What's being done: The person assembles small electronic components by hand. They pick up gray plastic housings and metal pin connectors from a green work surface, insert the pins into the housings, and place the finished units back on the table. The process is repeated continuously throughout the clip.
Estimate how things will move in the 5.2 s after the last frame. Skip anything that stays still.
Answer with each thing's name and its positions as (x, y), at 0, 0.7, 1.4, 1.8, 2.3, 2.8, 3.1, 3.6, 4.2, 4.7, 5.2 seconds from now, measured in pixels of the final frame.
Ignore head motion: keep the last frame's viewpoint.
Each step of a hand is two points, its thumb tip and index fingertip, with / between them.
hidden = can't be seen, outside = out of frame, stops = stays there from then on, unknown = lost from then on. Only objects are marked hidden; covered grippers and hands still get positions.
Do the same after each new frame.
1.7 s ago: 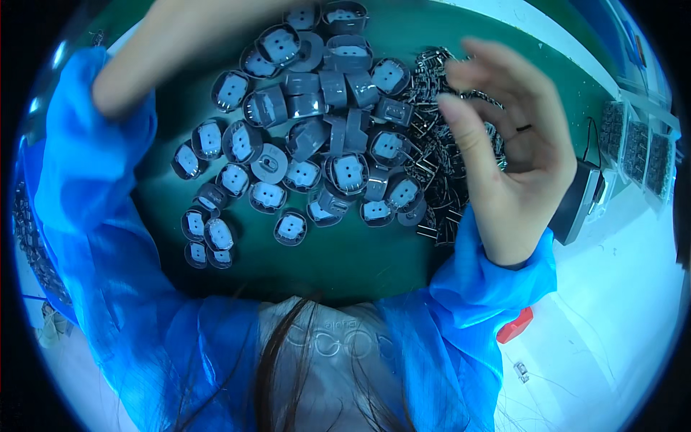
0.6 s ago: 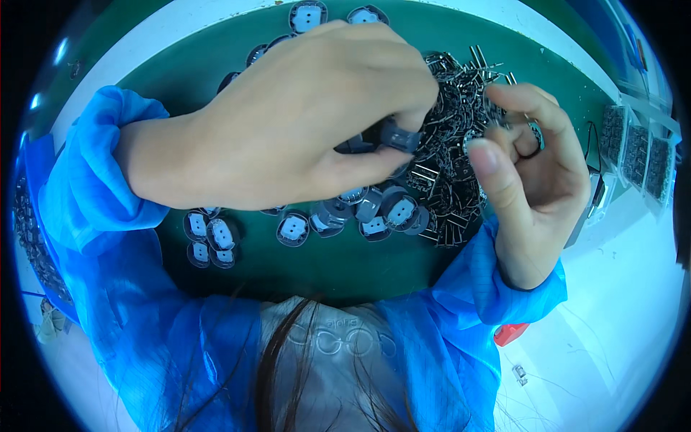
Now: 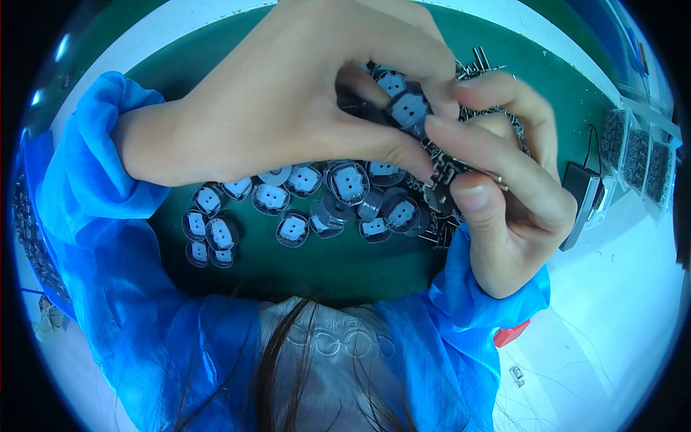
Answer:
gray plastic housing: (408, 110) (430, 112) (420, 94) (424, 122) (419, 115) (414, 111) (426, 103) (458, 121) (441, 153) (418, 194) hidden
black circuit board with metal pins: (443, 184) (450, 134) (448, 132) (432, 132) (427, 121) (422, 122) (436, 118) (470, 129) (460, 158) (439, 199) hidden
left hand: (411, 154)/(417, 113) (390, 133)/(453, 104) (387, 142)/(475, 98) (393, 140)/(433, 86) (388, 133)/(408, 88) (391, 140)/(432, 90) (403, 123)/(460, 58) (412, 139)/(483, 106) (390, 161)/(419, 119) (364, 211)/(411, 182) outside
right hand: (439, 202)/(430, 126) (454, 138)/(484, 119) (453, 133)/(482, 112) (442, 132)/(467, 110) (447, 124)/(461, 103) (429, 132)/(455, 51) (436, 124)/(458, 50) (477, 132)/(458, 75) (463, 171)/(415, 91) (428, 209)/(409, 100) (435, 139)/(442, 103)

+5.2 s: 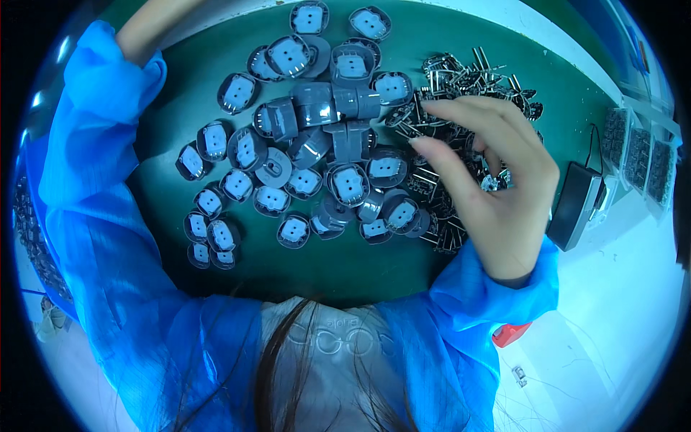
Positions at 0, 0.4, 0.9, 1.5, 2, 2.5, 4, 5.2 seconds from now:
gray plastic housing: (391, 87) (391, 87) (388, 86) (374, 59) (392, 87) (423, 104) (398, 94) (400, 111)
black circuit board with metal pins: (402, 117) (405, 112) (443, 126) (483, 108) (523, 76) (445, 126) (438, 114) (418, 121)
left hand: outside (379, 67)/(430, 22) (370, 123)/(400, 87) (366, 101)/(422, 38) (371, 129)/(406, 90) (396, 132)/(444, 80) (385, 142)/(430, 77) (379, 135)/(394, 91)
right hand: (436, 137)/(442, 101) (425, 129)/(438, 110) (460, 118)/(463, 73) (474, 117)/(485, 58) (501, 111)/(477, 67) (453, 115)/(456, 89) (441, 146)/(464, 90) (439, 119)/(458, 101)

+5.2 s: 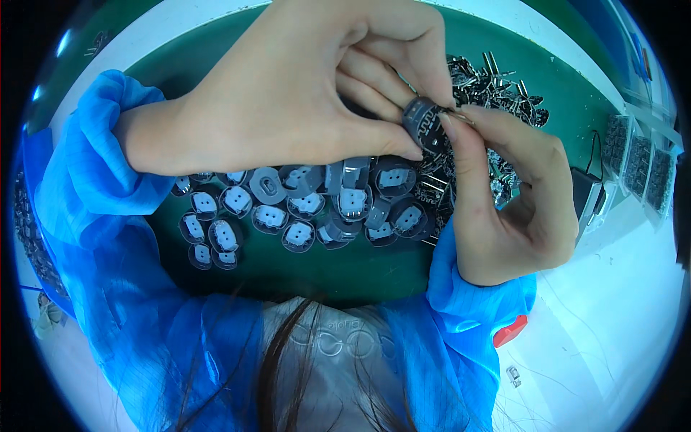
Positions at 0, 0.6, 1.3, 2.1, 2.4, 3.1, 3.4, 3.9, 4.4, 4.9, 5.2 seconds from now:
gray plastic housing: (424, 121) (416, 131) (538, 140) hidden hidden hidden hidden hidden hidden hidden hidden
black circuit board with metal pins: (433, 127) (422, 135) (474, 97) hidden hidden hidden hidden hidden hidden hidden hidden
gray plastic housing: hidden hidden (404, 82) (386, 73) (388, 70) (380, 69) (372, 79) (447, 103) (443, 108) (453, 102) outside
black circuit board with metal pins: hidden hidden hidden (457, 87) (455, 76) (439, 96) (440, 96) (451, 108) (443, 107) (453, 106) hidden
left hand: (393, 138)/(411, 96) (384, 141)/(399, 105) (429, 78)/(451, 49) (348, 77)/(402, 60) (363, 86)/(404, 62) (352, 83)/(394, 62) (364, 95)/(388, 60) (398, 123)/(455, 84) (412, 129)/(439, 88) (426, 110)/(443, 91) outside
right hand: (452, 126)/(474, 111) (439, 135)/(457, 117) (487, 102)/(509, 45) (467, 94)/(476, 83) (452, 98)/(471, 72) (451, 99)/(467, 78) (453, 95)/(464, 81) (462, 103)/(484, 89) (464, 104)/(478, 85) (444, 102)/(450, 56) (449, 32)/(476, 4)

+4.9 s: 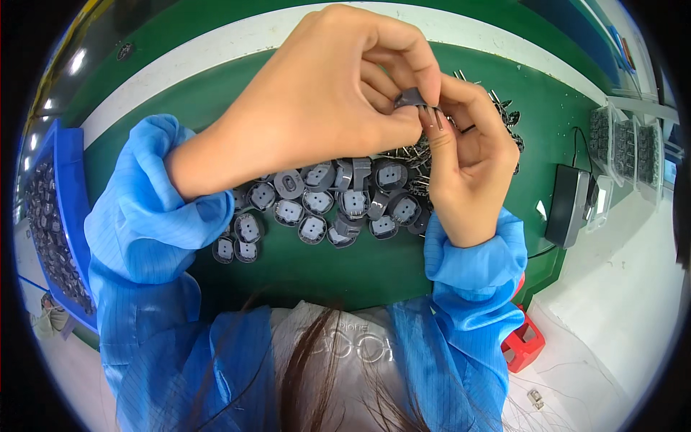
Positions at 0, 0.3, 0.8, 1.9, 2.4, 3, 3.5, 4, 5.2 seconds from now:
gray plastic housing: (411, 100) (335, 0) (267, 1) stops
gray plastic housing: hidden (328, 109) (328, 109) (396, 78) (402, 86) (419, 75) (429, 74) (440, 77) (449, 100)
black circuit board with metal pins: hidden hidden (438, 72) (413, 87) (410, 90) (424, 85) (433, 82) (440, 76) (439, 88)
left hand: (401, 116)/(411, 100) outside (312, 108)/(342, 104) (382, 101)/(399, 70) (396, 107)/(403, 80) (388, 95)/(411, 68) (423, 107)/(441, 64) (413, 83)/(416, 46) (434, 98)/(449, 78)
right hand: (417, 112)/(415, 75) (416, 58)/(435, 32) (410, 80)/(443, 57) (421, 80)/(432, 71) (425, 81)/(438, 73) (413, 93)/(416, 51) (427, 81)/(430, 46) (411, 94)/(436, 39) (389, 115)/(426, 43)

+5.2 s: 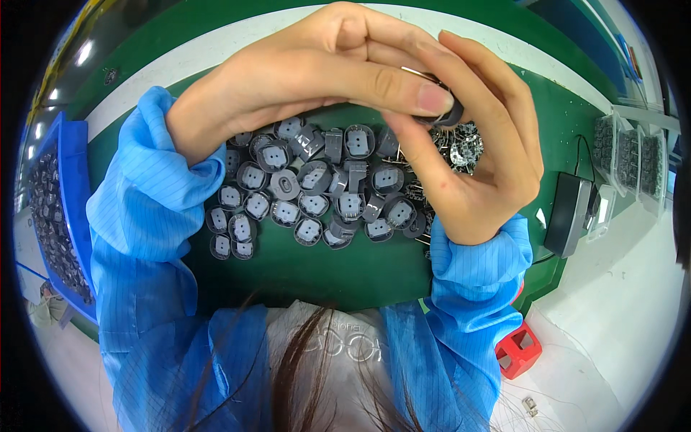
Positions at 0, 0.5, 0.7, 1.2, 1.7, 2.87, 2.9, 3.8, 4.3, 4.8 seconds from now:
gray plastic housing: (445, 105) (442, 89) (436, 109) (426, 143) (436, 125) (437, 75) (429, 76) (446, 143) (453, 178) (464, 133)
black circuit board with metal pins: (436, 92) (434, 78) (426, 99) (427, 140) (440, 125) (431, 61) (423, 62) hidden hidden (407, 47)
left hand: (428, 103)/(447, 82) (404, 102)/(438, 60) (414, 133)/(450, 79) (407, 167)/(449, 123) (372, 120)/(440, 87) (416, 120)/(431, 51) (414, 117)/(430, 51) (460, 185)/(459, 163) (426, 185)/(441, 147) (431, 109)/(416, 88)
right hand: (387, 118)/(424, 46) (493, 144)/(506, 30) (562, 140)/(469, 41) (441, 114)/(449, 54) (560, 105)/(395, 63) (367, 178)/(458, 17) (358, 176)/(445, 16) (491, 183)/(494, 84) (516, 182)/(513, 97) (498, 69)/(458, 55)

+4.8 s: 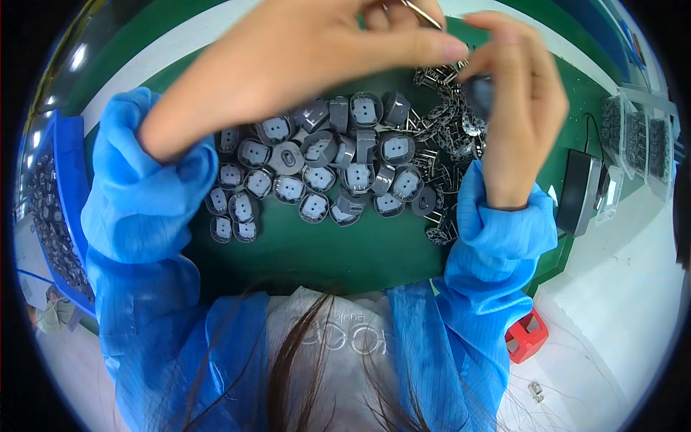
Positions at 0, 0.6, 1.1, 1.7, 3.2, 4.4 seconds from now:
gray plastic housing: (480, 95) (377, 113) (377, 106) (404, 71) (413, 69) (416, 73)
black circuit board with metal pins: (416, 11) (423, 57) (464, 65) (446, 80) (424, 74) (430, 86)
left hand: (444, 72)/(426, 54) (426, 64)/(450, 22) (372, 123)/(395, 93) (435, 96)/(464, 31) (401, 96)/(417, 69) (394, 110)/(434, 73)
right hand: (510, 35)/(467, 23) (418, 58)/(427, 23) (463, 53)/(462, 25) (463, 74)/(470, 49) (424, 81)/(421, 36) (414, 88)/(419, 41)

